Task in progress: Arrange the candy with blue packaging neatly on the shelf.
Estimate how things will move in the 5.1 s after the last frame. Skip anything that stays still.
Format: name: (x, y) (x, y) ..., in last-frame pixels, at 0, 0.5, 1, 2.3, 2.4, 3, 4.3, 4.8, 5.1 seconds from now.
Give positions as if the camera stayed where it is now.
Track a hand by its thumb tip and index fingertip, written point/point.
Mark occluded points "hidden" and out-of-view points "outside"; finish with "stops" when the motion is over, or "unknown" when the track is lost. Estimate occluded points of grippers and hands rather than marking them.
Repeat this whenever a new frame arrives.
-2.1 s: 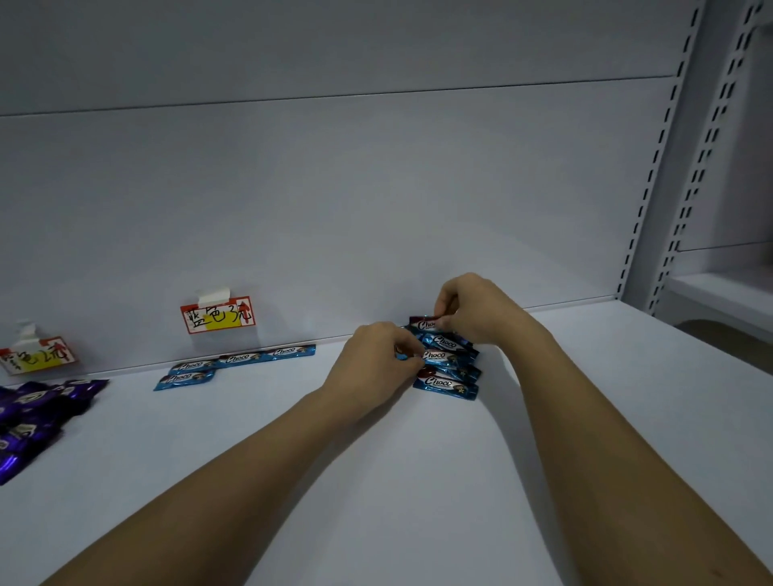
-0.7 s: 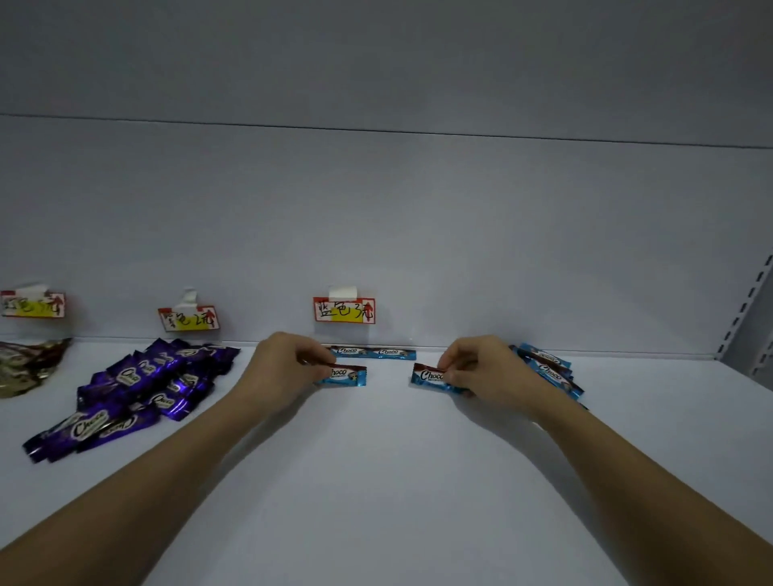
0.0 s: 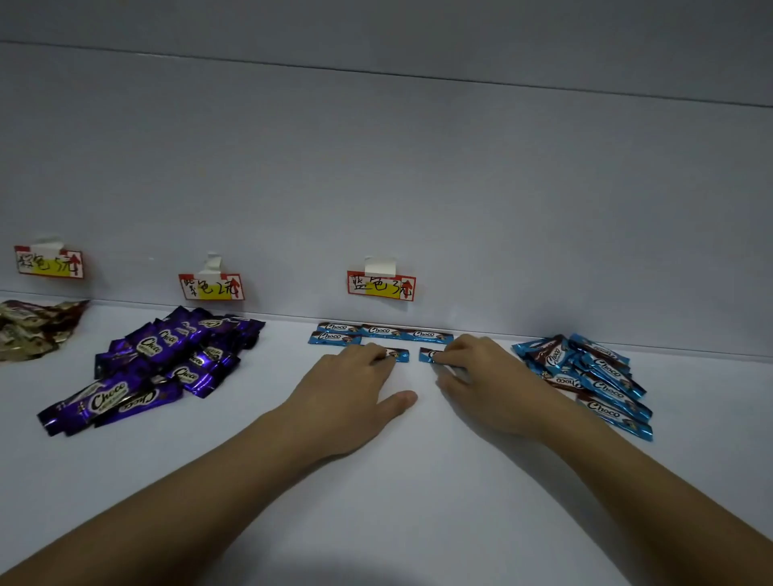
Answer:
blue Choco candy packet: hidden hidden hidden hidden hidden (552, 375) (349, 375) (347, 361) (339, 358)
blue Choco candy packet: hidden hidden hidden (543, 350) (549, 350) (557, 333) (417, 382) (390, 368) (384, 361)
left hand: (416, 390)/(396, 354) (418, 384)/(396, 341) (396, 363)/(370, 326) (508, 363)/(514, 357) (528, 364)/(534, 363) (560, 379)/(559, 364) (341, 365)/(340, 355) (371, 388)/(358, 361) (360, 385)/(353, 348)
right hand: (439, 366)/(431, 366) (426, 368)/(422, 362) (421, 368)/(415, 359) (579, 337)/(556, 337) (578, 352)/(548, 339) (584, 334)/(577, 327) (426, 367)/(421, 366) (388, 384)/(374, 367) (376, 386)/(372, 370)

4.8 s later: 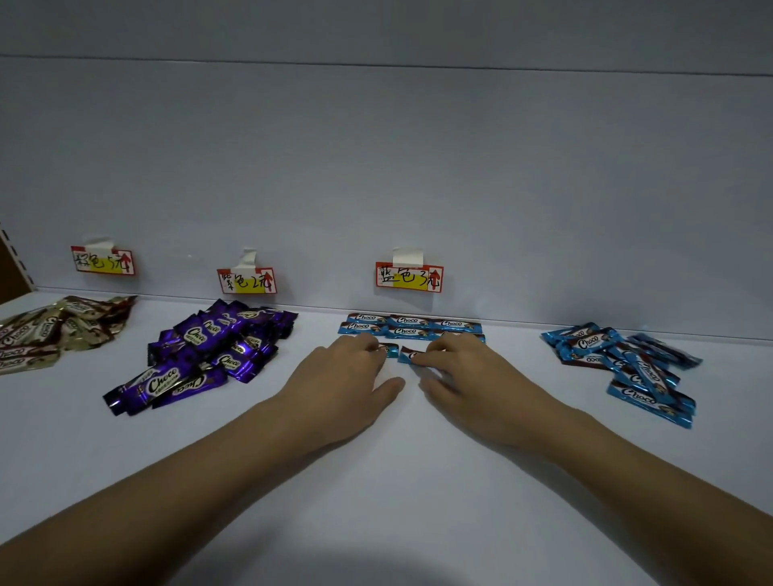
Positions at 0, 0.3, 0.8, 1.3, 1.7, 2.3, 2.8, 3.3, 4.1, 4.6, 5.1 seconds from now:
blue Choco candy packet: (378, 349) (370, 346) (364, 343) (361, 342) (367, 343) (358, 340) stops
blue Choco candy packet: (419, 356) (414, 350) (410, 347) stops
blue Choco candy packet: hidden hidden hidden hidden hidden (587, 358) (602, 362) (580, 365) (597, 387) (438, 331) (354, 372)
blue Choco candy packet: hidden hidden hidden hidden hidden (596, 335) (611, 322) (603, 315) (590, 310) (519, 334) (464, 352)
left hand: (403, 374)/(388, 349) (392, 371)/(383, 337) (389, 372)/(375, 337) (387, 372)/(373, 335) (387, 356)/(378, 322) (554, 341)/(556, 330) (593, 364)/(599, 354) (574, 363)/(571, 347) (568, 379)/(585, 360) (439, 341)/(447, 326) (355, 359)/(362, 356)
right hand: (419, 370)/(405, 355) (407, 372)/(402, 357) (396, 375)/(399, 358) (400, 376)/(400, 361) (410, 359)/(402, 332) (613, 322)/(597, 320) (618, 321)/(622, 318) (612, 312)/(603, 307) (600, 311)/(593, 312) (522, 328)/(512, 330) (467, 344)/(459, 344)

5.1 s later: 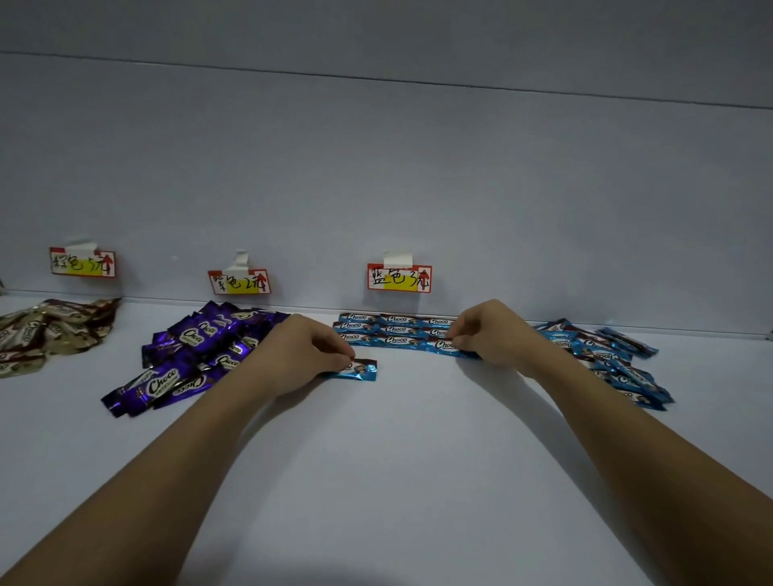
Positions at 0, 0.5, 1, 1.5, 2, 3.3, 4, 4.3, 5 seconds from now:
blue Choco candy packet: (351, 369) (349, 367) (353, 353) (353, 352) (347, 351) stops
blue Choco candy packet: hidden hidden hidden hidden hidden (495, 320) (413, 365) (417, 376) (411, 353)
blue Choco candy packet: hidden hidden hidden hidden hidden (556, 331) (482, 367) (467, 372) (455, 356)
left hand: (351, 357)/(358, 353) (345, 369)/(356, 355) (341, 351)/(349, 346) (340, 349)/(349, 345) (450, 334)/(458, 330) (489, 320)/(491, 301) (409, 365)/(405, 351) (417, 374)/(421, 355) (407, 352)/(411, 340)
right hand: (454, 340)/(446, 340) (451, 334)/(440, 331) (402, 371)/(384, 365) (401, 373)/(383, 365) (512, 308)/(504, 310) (572, 330)/(567, 327) (479, 373)/(476, 360) (463, 367)/(458, 359) (462, 352)/(448, 347)

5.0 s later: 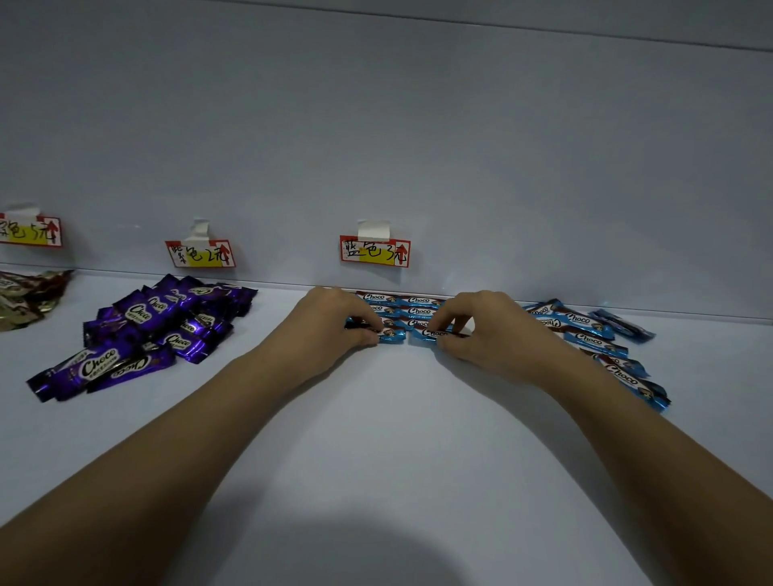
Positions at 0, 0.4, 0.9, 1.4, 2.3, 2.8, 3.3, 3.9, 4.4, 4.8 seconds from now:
blue Choco candy packet: hidden hidden hidden (539, 321) (525, 294) (450, 296) (302, 355) (309, 357) (313, 348) (316, 348)
blue Choco candy packet: hidden hidden hidden (568, 314) (574, 319) (535, 308) (405, 363) (374, 363) (359, 353) (362, 352)
left hand: (379, 333)/(385, 320) (381, 337)/(387, 326) (384, 315)/(386, 304) (495, 301)/(502, 297) (537, 300)/(532, 271) (454, 298)/(450, 278) (294, 354)/(296, 341) (298, 358)/(312, 345) (309, 350)/(320, 339) (314, 342)/(316, 321)
right hand: (439, 333)/(424, 328) (423, 334)/(406, 328) (471, 293)/(460, 290) (579, 301)/(559, 303) (588, 323)/(573, 309) (533, 311)/(525, 306) (402, 359)/(395, 349) (380, 362)/(364, 355) (368, 348)/(353, 343) (366, 350)/(351, 344)

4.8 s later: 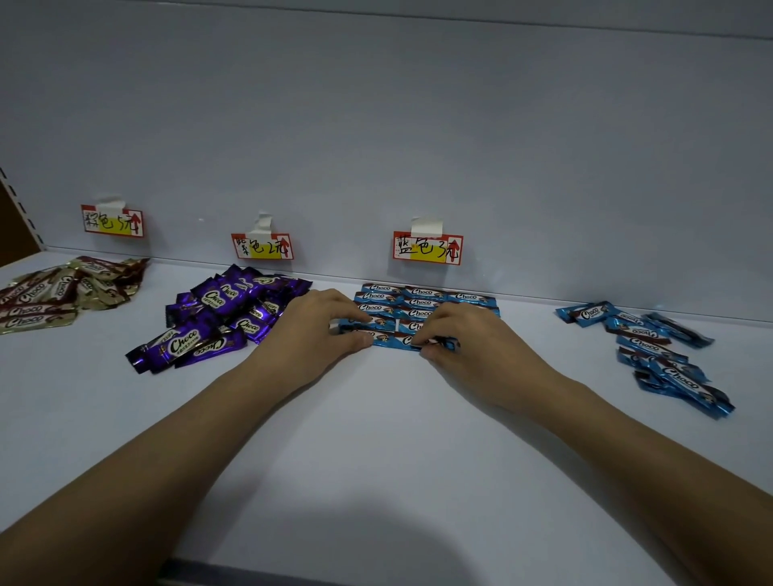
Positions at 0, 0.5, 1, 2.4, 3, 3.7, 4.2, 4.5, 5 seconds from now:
blue Choco candy packet: hidden hidden hidden (513, 274) (431, 350) (444, 372) (427, 342) (386, 341) (359, 360)
blue Choco candy packet: hidden hidden hidden (614, 288) (494, 348) (485, 352) (483, 350) hidden hidden
left hand: (371, 332)/(371, 312) (374, 335)/(375, 315) (499, 302)/(498, 288) (494, 278)/(500, 267) (419, 347)/(430, 339) (432, 360)/(440, 357) (422, 336)/(432, 330) (374, 335)/(384, 327) (355, 360)/(368, 341)
right hand: (421, 341)/(405, 335) (423, 334)/(408, 327) (613, 279)/(599, 275) (599, 300)/(602, 272) (486, 347)/(493, 342) (481, 337)/(478, 335) (477, 317)/(476, 319) (440, 354)/(429, 358) (420, 382)/(400, 369)

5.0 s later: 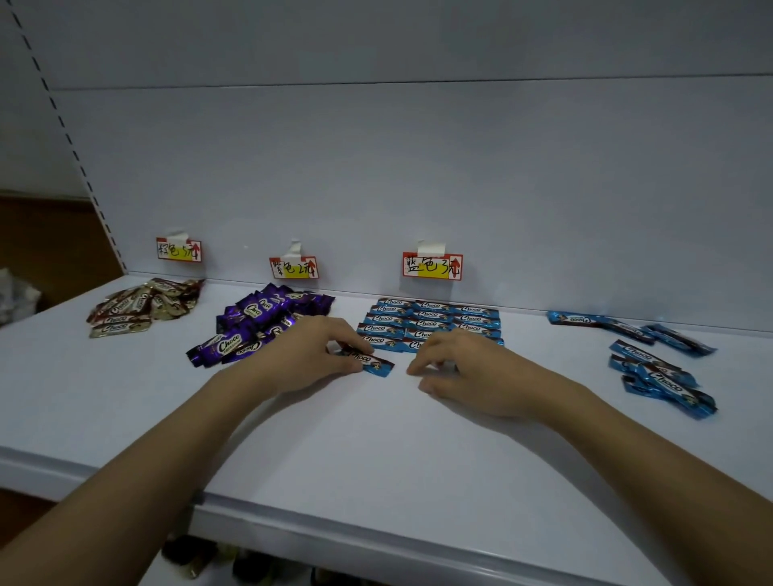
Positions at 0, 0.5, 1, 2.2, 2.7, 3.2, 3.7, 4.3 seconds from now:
blue Choco candy packet: (367, 360) (377, 350) hidden (385, 351) stops
blue Choco candy packet: (572, 319) (572, 319) (572, 319) (567, 296) (557, 273) (450, 287) (426, 325) (427, 358)
blue Choco candy packet: (626, 330) (626, 330) hidden (631, 317) (601, 298) (564, 301) (513, 329) (489, 336)
left hand: (364, 360)/(377, 345) (375, 350)/(382, 331) (498, 300)/(499, 291) (567, 303)/(565, 292) (545, 274)/(547, 258) (437, 290)/(433, 278) (420, 322)/(426, 311) (430, 350)/(436, 340)
right hand: (416, 379)/(401, 368) (418, 378)/(403, 368) (570, 290)/(557, 288) (639, 311)/(634, 312) (602, 302)/(597, 292) (558, 312)/(552, 303) (503, 321)/(500, 322) (487, 329)/(487, 329)

